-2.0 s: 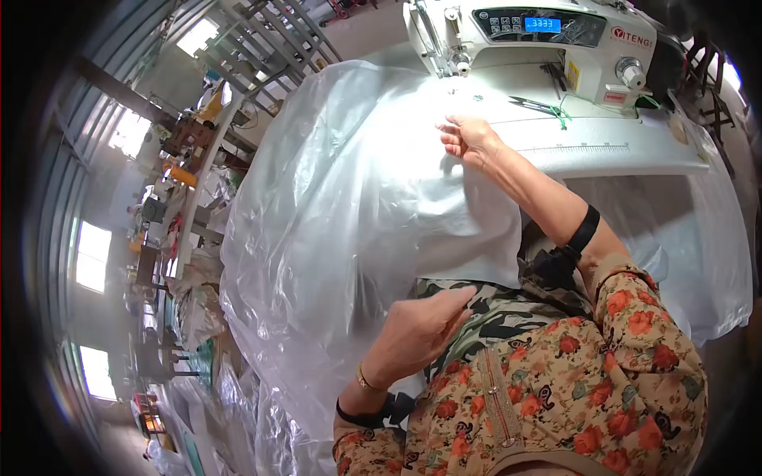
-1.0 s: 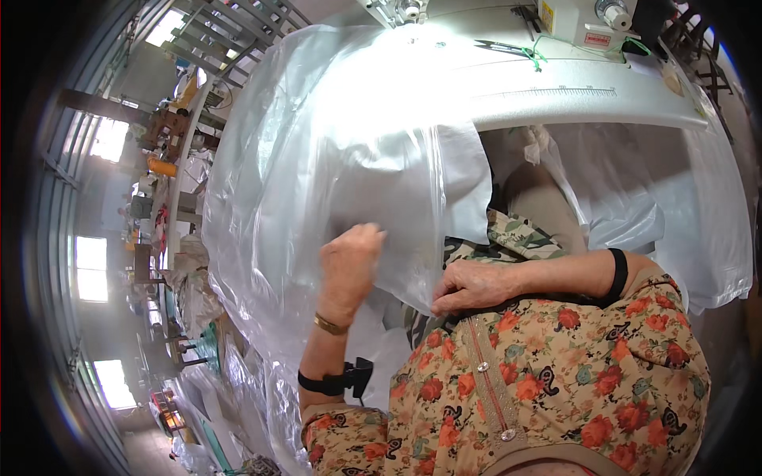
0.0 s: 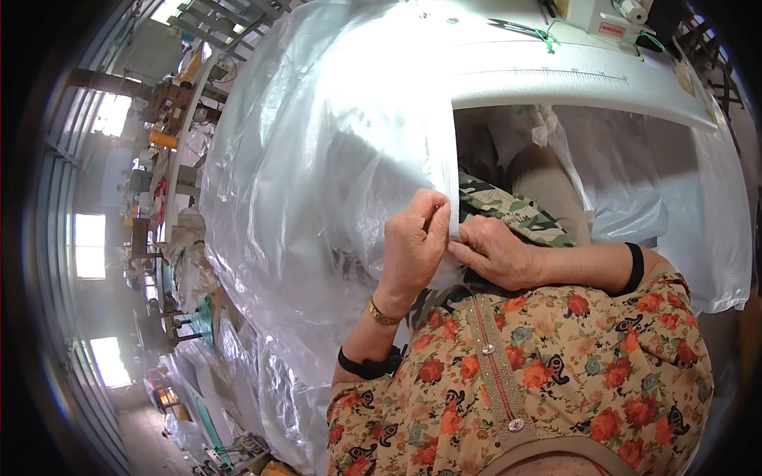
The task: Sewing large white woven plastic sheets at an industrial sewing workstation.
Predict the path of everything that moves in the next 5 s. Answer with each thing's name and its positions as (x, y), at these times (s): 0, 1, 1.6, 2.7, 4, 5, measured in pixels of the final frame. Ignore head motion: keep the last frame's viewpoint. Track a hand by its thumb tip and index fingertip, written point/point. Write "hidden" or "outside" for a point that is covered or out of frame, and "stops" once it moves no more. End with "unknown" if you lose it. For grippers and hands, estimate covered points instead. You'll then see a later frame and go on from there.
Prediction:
large white woven plastic sheet with clear liner: (327, 167) (315, 164) (313, 182) (298, 118) (295, 139) (287, 150)
left hand: (445, 206)/(445, 207) (431, 215)/(430, 212) (438, 231)/(438, 213) (422, 88)/(422, 97) (457, 138)/(462, 110) (394, 94)/(396, 81)
right hand: (449, 248)/(466, 252) (412, 245)/(403, 240) (437, 51)/(436, 39) (436, 64)/(437, 44) (454, 63)/(454, 64) (451, 76)/(441, 75)

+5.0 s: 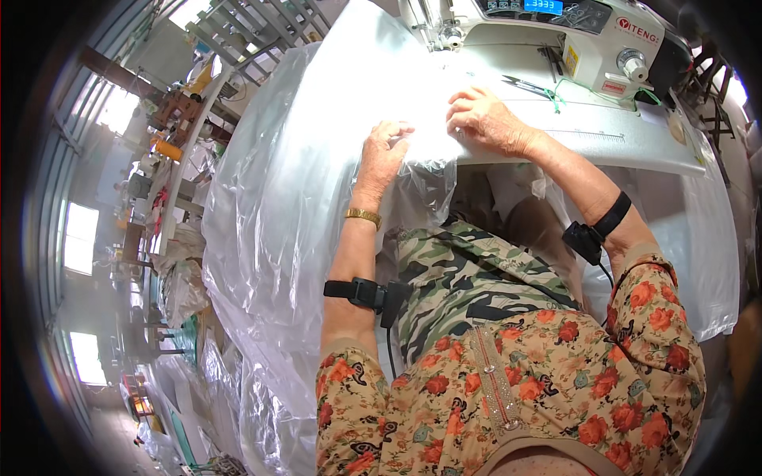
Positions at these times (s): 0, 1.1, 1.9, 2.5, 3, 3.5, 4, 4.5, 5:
large white woven plastic sheet with clear liner: (304, 184) (309, 171) (310, 150) (311, 145) (309, 143) (310, 142) (308, 149) (317, 156) (314, 159)
left hand: (410, 142)/(413, 129) (429, 125)/(418, 113) (432, 96)/(433, 88) (432, 92)/(434, 85) (427, 97)/(426, 90) (434, 95)/(433, 90) (433, 98)/(434, 91) (438, 114)/(437, 106) (440, 112)/(435, 114)
right hand: (464, 130)/(455, 127) (451, 98)/(447, 90) (418, 168)/(426, 136) (418, 171)/(435, 134) (414, 173)/(432, 135) (409, 166)/(433, 131) (424, 157)/(448, 115) (451, 165)/(458, 125) (471, 163)/(471, 151)

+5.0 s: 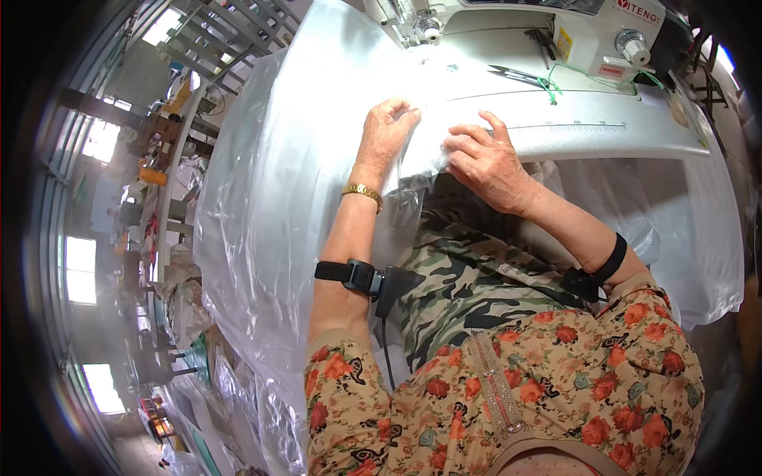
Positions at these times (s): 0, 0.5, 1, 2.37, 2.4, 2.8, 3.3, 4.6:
left hand: (417, 117)/(412, 119) (404, 104)/(403, 108) (401, 106)/(401, 109) (398, 103)/(398, 105) (398, 104)/(397, 106) (417, 113)/(414, 105) (420, 120)/(425, 106) (434, 122)/(428, 124)
right hand: (455, 169)/(454, 158) (451, 144)/(438, 134) (462, 134)/(450, 118) (420, 101)/(423, 94) (421, 99)/(425, 93) (427, 93)/(427, 89) (447, 219)/(452, 206) (411, 180)/(402, 190)

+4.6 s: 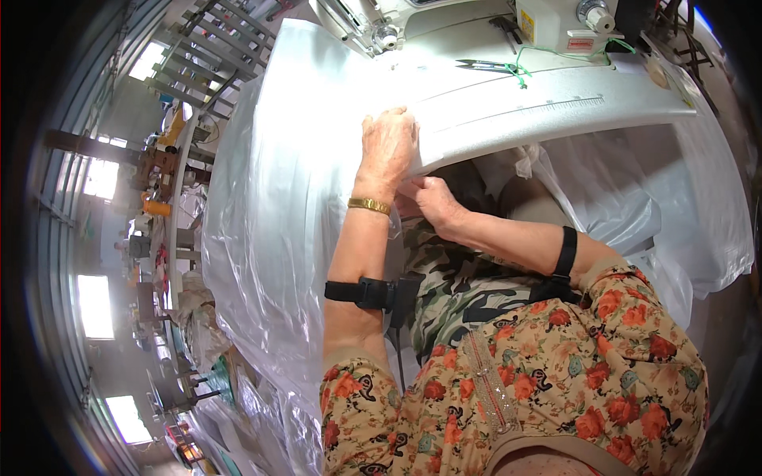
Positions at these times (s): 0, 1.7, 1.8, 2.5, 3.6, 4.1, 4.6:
large white woven plastic sheet with clear liner: (292, 196) (299, 209) (299, 209) (296, 220) (299, 203) (298, 188) (285, 187)
left hand: (412, 124)/(407, 127) (423, 144)/(419, 130) (422, 146)/(419, 131) (415, 159)/(413, 141) (417, 163)/(421, 159) (408, 154)/(415, 149) (396, 100)/(395, 101)
right hand: (397, 183)/(391, 194) (429, 149)/(436, 142) (430, 150)/(436, 143) (447, 156)/(434, 144) (430, 122)/(425, 121) (421, 116)/(418, 105) (412, 101)/(408, 94)

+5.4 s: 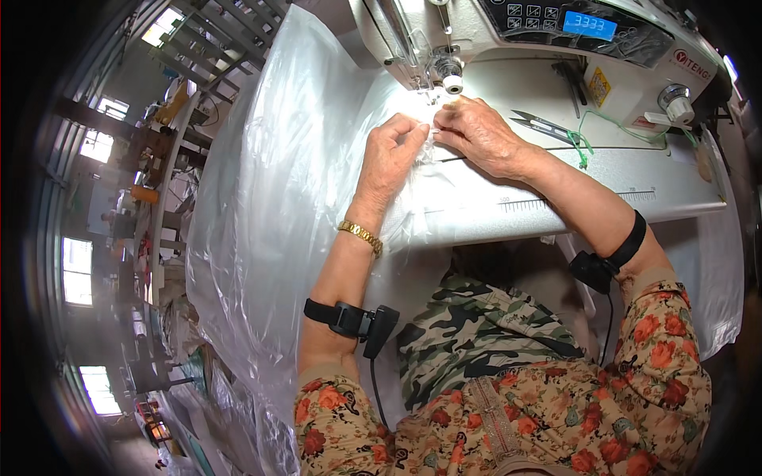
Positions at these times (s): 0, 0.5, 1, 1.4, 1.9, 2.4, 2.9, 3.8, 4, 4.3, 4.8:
large white woven plastic sheet with clear liner: (298, 202) (287, 211) (286, 209) (292, 213) (288, 216) (286, 211) (292, 216) (335, 228) (329, 238) (320, 239) (314, 260)
left hand: (427, 129)/(423, 136) (421, 135)/(416, 127) (424, 142)/(416, 143) (422, 137)/(411, 137) (423, 144)/(427, 138) (423, 141)/(424, 140) (422, 130)/(424, 130) (319, 158)/(285, 129) (316, 181)/(295, 177) (284, 220)/(279, 224) (308, 209)/(297, 199)
right hand: (437, 135)/(445, 132) (440, 136)/(442, 131) (440, 129)/(446, 127) (446, 133)/(451, 129) (448, 135)/(450, 134) (455, 137)/(455, 134) (462, 133)/(462, 133) (477, 136)/(474, 117) (479, 139)/(478, 118) (466, 197)/(464, 172) (419, 313)/(409, 316)

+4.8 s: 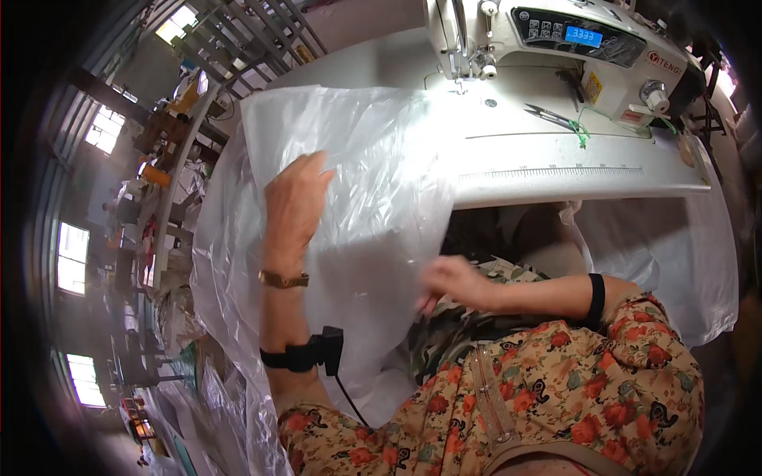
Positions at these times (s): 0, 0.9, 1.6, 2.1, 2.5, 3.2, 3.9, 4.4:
large white woven plastic sheet with clear liner: (327, 226) (344, 233) (338, 245) (325, 273) (325, 290) (339, 304) (348, 229) (327, 216)
left hand: (326, 178)/(317, 169) (327, 172)/(319, 161) (454, 262)/(445, 270) (439, 294)/(436, 295) (433, 308)/(429, 302) (445, 330)/(444, 295) (465, 283)/(465, 274) (466, 178)/(458, 181)
right hand: (426, 284)/(415, 289) (464, 281)/(462, 291) (450, 296)/(450, 304) (440, 334)/(446, 328) (452, 312)/(450, 306) (445, 141)/(434, 124) (452, 140)/(449, 121) (451, 136)/(456, 130)

